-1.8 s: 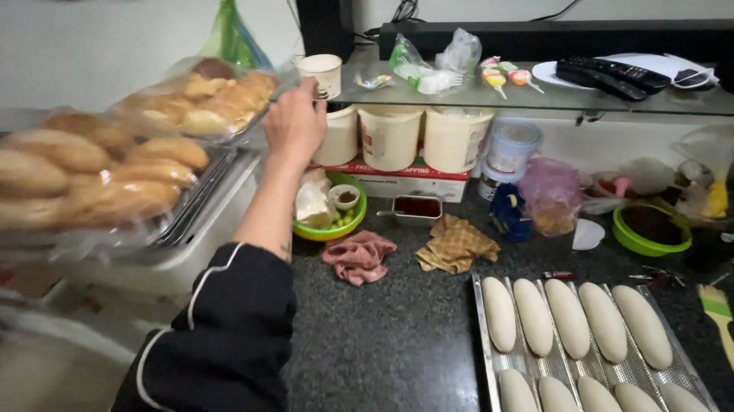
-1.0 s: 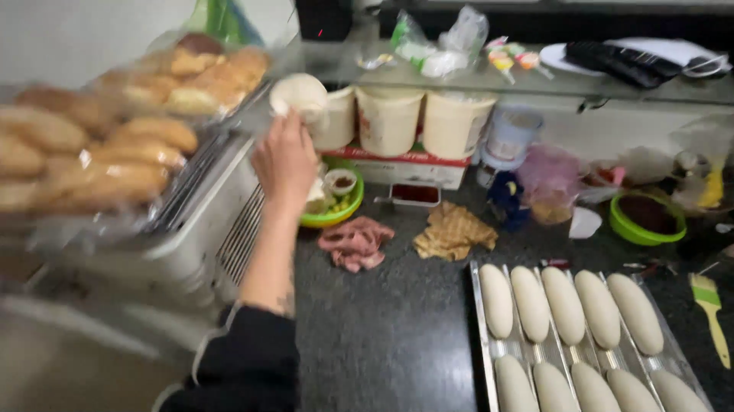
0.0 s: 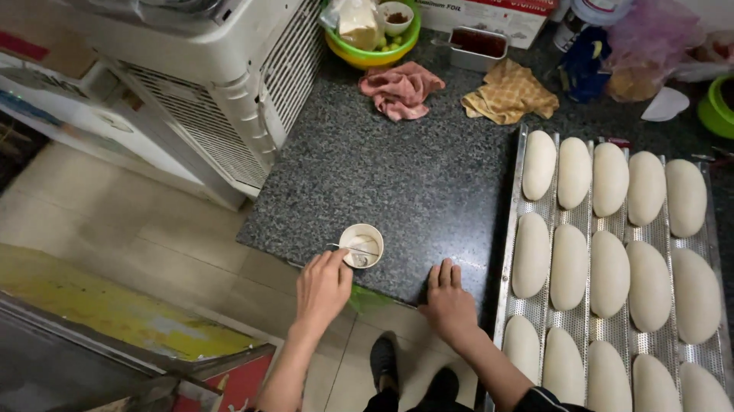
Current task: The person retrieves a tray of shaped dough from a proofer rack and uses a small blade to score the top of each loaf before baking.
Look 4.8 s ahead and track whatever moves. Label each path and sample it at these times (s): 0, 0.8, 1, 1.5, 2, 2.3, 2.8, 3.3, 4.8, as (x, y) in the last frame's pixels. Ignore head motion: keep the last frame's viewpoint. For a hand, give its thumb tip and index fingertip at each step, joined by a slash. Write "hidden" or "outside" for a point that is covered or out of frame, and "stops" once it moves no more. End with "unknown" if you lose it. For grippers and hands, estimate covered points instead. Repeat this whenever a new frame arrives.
thin metal razor blade: hidden hidden hidden hidden (396, 258) (492, 309) outside outside (560, 126)
left hand: (342, 266)/(348, 252) (356, 239)/(363, 249) (357, 241)/(363, 248) (358, 246)/(361, 246) (384, 264)/(387, 266) (474, 308)/(475, 316) outside outside (557, 134)/(553, 140)
right hand: (421, 309)/(437, 265) (417, 308)/(436, 265) (422, 306)/(437, 265) (420, 308)/(437, 265) (439, 285)/(441, 266) (535, 319)/(516, 311) outside outside (723, 319)/outside

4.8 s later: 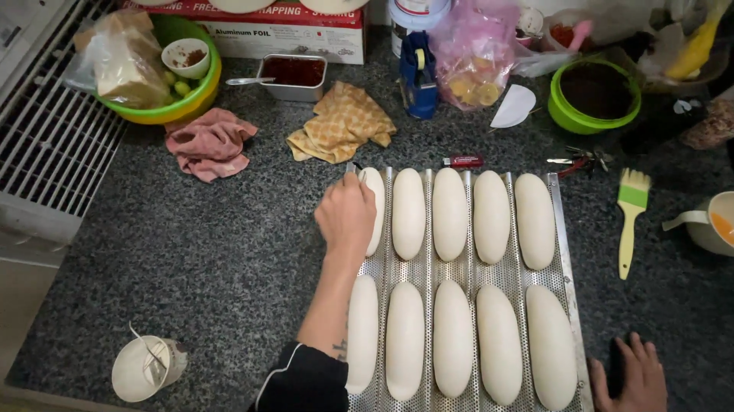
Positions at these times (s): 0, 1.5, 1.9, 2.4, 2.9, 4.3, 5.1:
thin metal razor blade: (359, 175) (403, 193) (402, 171) (404, 245) (449, 200) (500, 190) (499, 251)
left hand: (359, 185)/(355, 193) (398, 201)/(393, 209) (404, 181)/(399, 185) (403, 257)/(405, 259) (445, 212)/(439, 217) (494, 200)/(489, 206) (495, 268)/(499, 270)

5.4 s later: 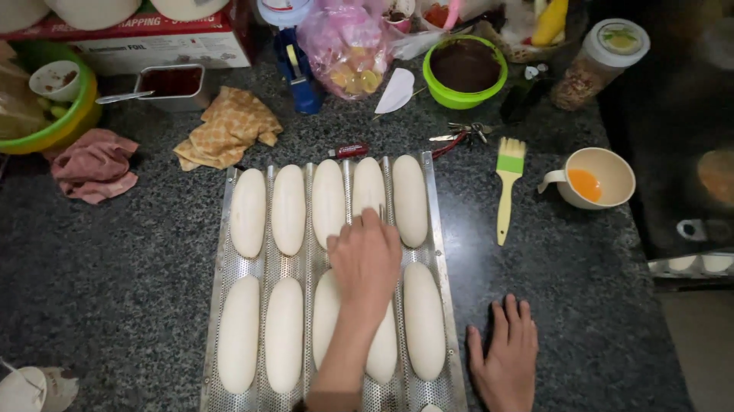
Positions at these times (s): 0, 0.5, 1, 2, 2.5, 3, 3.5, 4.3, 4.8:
thin metal razor blade: (381, 213) (401, 158) (413, 243) (212, 376) (195, 337) (201, 326) (205, 305) (215, 388) (255, 309)
left hand: (379, 225)/(377, 235) (399, 167)/(398, 176) (415, 255)/(413, 255) (205, 393)/(199, 411) (190, 349)/(189, 363) (198, 336)/(197, 349) (203, 316)/(204, 327) (210, 405)/outside (250, 322)/(250, 335)
right hand: (473, 331)/(496, 304) (472, 328)/(494, 304) (473, 329)/(495, 304) (471, 372)/(489, 345) (467, 375)/(484, 349) stops

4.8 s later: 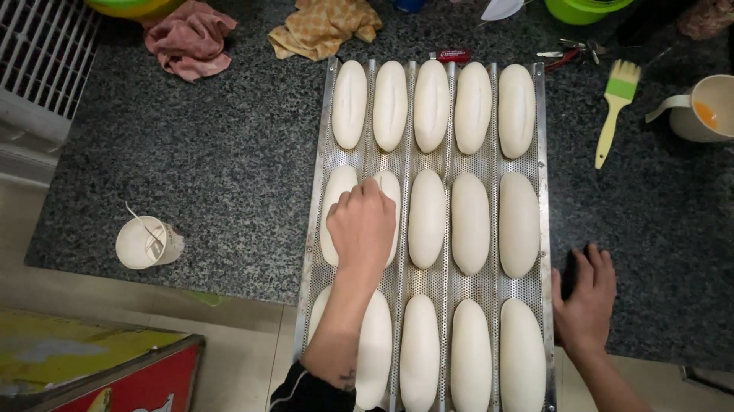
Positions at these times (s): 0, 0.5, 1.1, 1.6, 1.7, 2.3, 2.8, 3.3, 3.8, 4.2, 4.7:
thin metal razor blade: (378, 182) (380, 208) (427, 208) (428, 172) (427, 176) (462, 231) (474, 179) (480, 275) (537, 197) (528, 180) (529, 299)
left hand: (372, 194)/(373, 204) (375, 228)/(378, 230) (421, 218)/(418, 228) (425, 190)/(423, 190) (423, 196)/(423, 197) (461, 243)/(459, 252) (468, 193)/(471, 202) (476, 289)/(478, 289) (530, 206)/(527, 217) (523, 196)/(522, 200) (524, 309)/(525, 321)

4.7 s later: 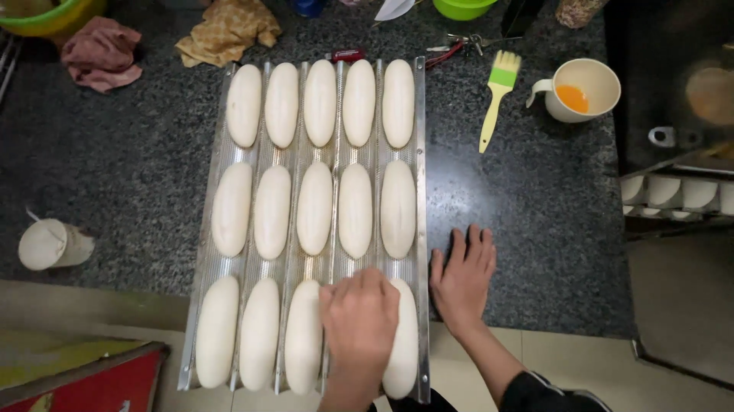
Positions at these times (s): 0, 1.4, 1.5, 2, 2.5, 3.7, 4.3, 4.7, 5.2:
thin metal razor blade: (382, 272) (177, 330) (178, 322) (190, 306) (194, 397) (242, 385) (276, 334) (282, 302) (293, 409)
left hand: (377, 282)/(377, 293) (171, 340)/(171, 353) (172, 332)/(173, 346) (185, 320)/(186, 326) outside (231, 409)/(237, 411) (270, 347)/(270, 357) (282, 321)/(283, 325) outside
right hand: (439, 250)/(458, 230) (440, 306)/(466, 267) (441, 307)/(466, 267) (440, 306)/(465, 267) (438, 305)/(463, 267) stops

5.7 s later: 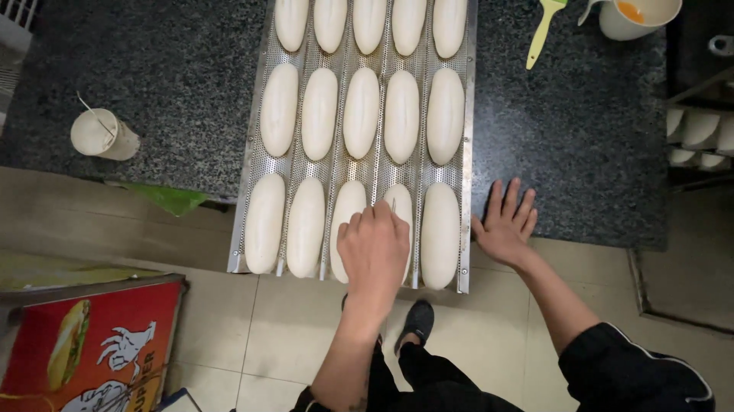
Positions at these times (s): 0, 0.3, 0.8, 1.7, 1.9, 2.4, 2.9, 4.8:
small white paper cup: (103, 135) (103, 135) (103, 135) (103, 135) (103, 135) (103, 135) (103, 135) (3, 141)
thin metal razor blade: (392, 205) (394, 193) (395, 292) (445, 192) (441, 227) (408, 304) (174, 253) (105, 172)
left hand: (387, 218)/(387, 228) (390, 208)/(391, 212) (388, 304)/(393, 314) (444, 206)/(443, 210) (447, 248)/(444, 250) (405, 325)/(406, 335) (167, 272)/(175, 271) (53, 164)/(36, 154)
right hand: (470, 214)/(496, 182) (469, 214)/(495, 182) (468, 213)/(496, 182) (465, 218)/(493, 183) (465, 217)/(494, 183) (463, 221)/(492, 184) (496, 223)/(493, 210) (514, 203)/(519, 211)

